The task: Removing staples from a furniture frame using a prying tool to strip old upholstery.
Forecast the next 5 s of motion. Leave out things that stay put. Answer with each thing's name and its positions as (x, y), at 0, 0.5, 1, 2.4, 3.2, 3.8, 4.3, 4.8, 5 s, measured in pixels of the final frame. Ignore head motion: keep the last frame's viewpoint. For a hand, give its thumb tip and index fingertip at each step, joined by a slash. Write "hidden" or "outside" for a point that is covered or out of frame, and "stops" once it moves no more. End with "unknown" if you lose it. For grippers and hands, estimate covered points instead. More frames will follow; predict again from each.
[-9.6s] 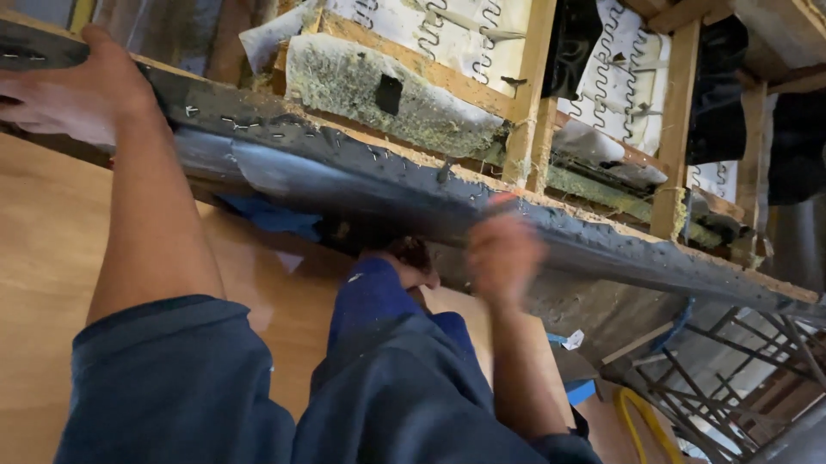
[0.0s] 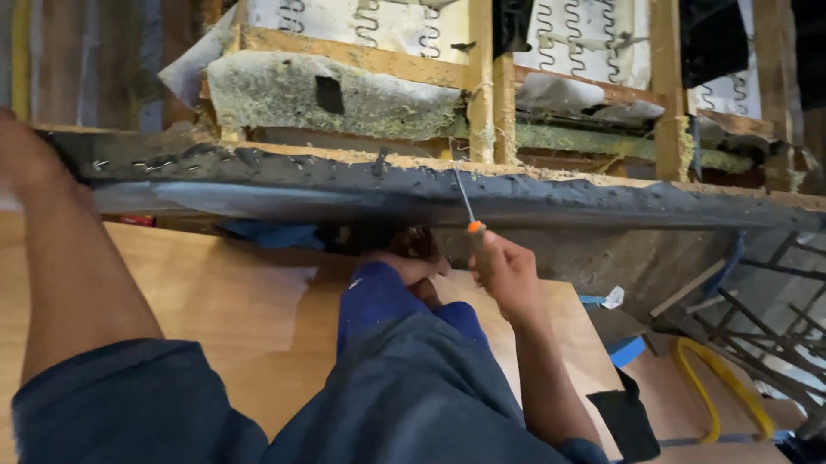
screwdriver with grey and orange handle: (476, 228) (401, 207) (298, 205) (199, 222) (229, 237) (208, 216) (231, 222) (281, 221) (257, 219)
left hand: (8, 113)/(32, 110) (6, 107)/outside outside outside outside outside outside outside outside
right hand: (493, 233)/(470, 233) (414, 230)/(406, 195) (317, 222)/(303, 190) (220, 237)/(201, 204) (242, 243)/(235, 231) (226, 232)/(209, 203) (244, 239)/(235, 209) (280, 245)/(274, 212) (271, 238)/(264, 200)

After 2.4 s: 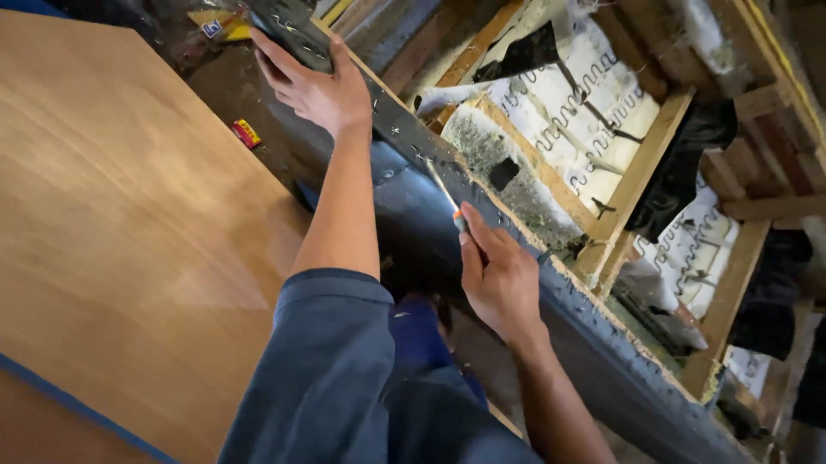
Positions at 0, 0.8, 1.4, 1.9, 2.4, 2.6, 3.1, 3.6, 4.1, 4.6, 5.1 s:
screwdriver with grey and orange handle: (458, 217) (420, 228) (464, 216) (446, 224) (489, 250) (465, 235) (486, 190) (487, 212) (483, 206) (463, 230) (461, 223)
right hand: (469, 238)/(468, 206) (429, 240)/(425, 226) (472, 236)/(467, 208) (448, 242)/(454, 217) (478, 267)/(485, 240) (469, 255)/(478, 226) (480, 210)/(479, 196) (490, 235)/(490, 204) (486, 223)/(480, 205) (465, 247)/(472, 219) (457, 243)/(467, 211)

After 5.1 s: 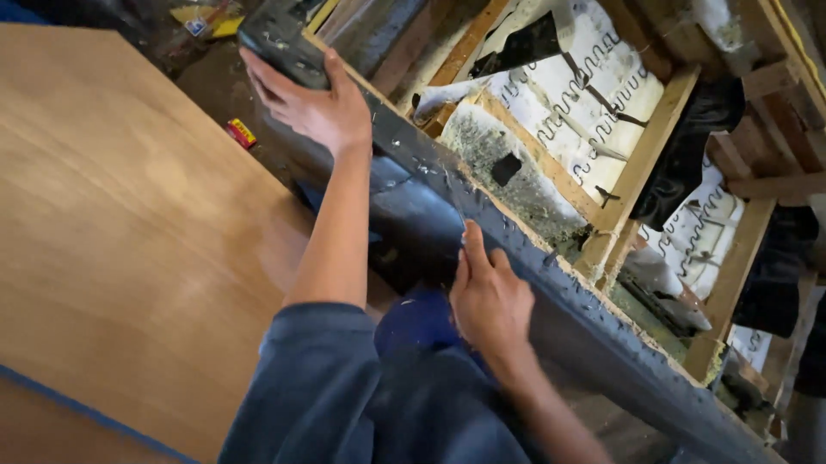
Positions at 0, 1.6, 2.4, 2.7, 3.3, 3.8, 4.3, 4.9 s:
screwdriver with grey and orange handle: (465, 235) (608, 245) (602, 241) stops
left hand: (324, 50)/(245, 53) (444, 184)/(456, 151) (437, 195)/(427, 193) (424, 158)/(438, 136) (415, 170)/(416, 165) (425, 170)/(423, 174) (419, 192)/(429, 184) (425, 183)/(425, 186)
right hand: (461, 255)/(470, 222) (590, 256)/(587, 260) (587, 253)/(596, 251) (581, 254)/(591, 251) stops

